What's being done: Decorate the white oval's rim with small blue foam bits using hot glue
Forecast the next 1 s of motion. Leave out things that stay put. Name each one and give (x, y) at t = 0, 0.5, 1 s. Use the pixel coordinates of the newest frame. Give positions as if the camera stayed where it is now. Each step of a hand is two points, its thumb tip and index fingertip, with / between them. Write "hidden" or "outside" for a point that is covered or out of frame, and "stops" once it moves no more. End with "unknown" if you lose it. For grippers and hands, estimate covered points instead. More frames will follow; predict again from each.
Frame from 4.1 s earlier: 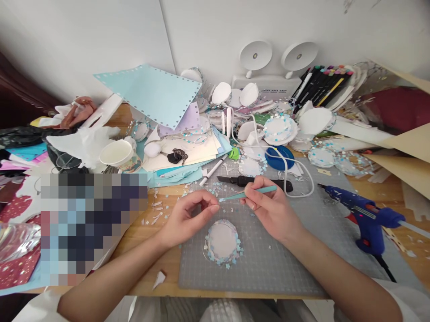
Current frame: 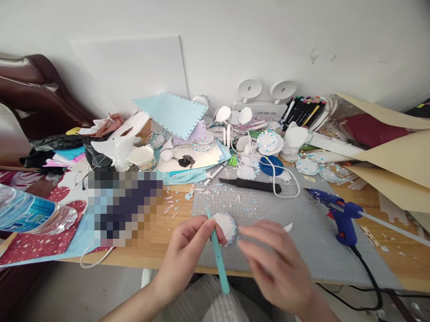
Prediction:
teal tweezers: (218, 253) (190, 220) (198, 207)
blue hot glue gun: (341, 212) (341, 211) (354, 184)
left hand: (214, 222)/(221, 244) (199, 196)/(196, 215) (211, 188)/(206, 205)
right hand: (253, 249)/(237, 246) (326, 222)/(348, 231) (321, 196)/(349, 199)

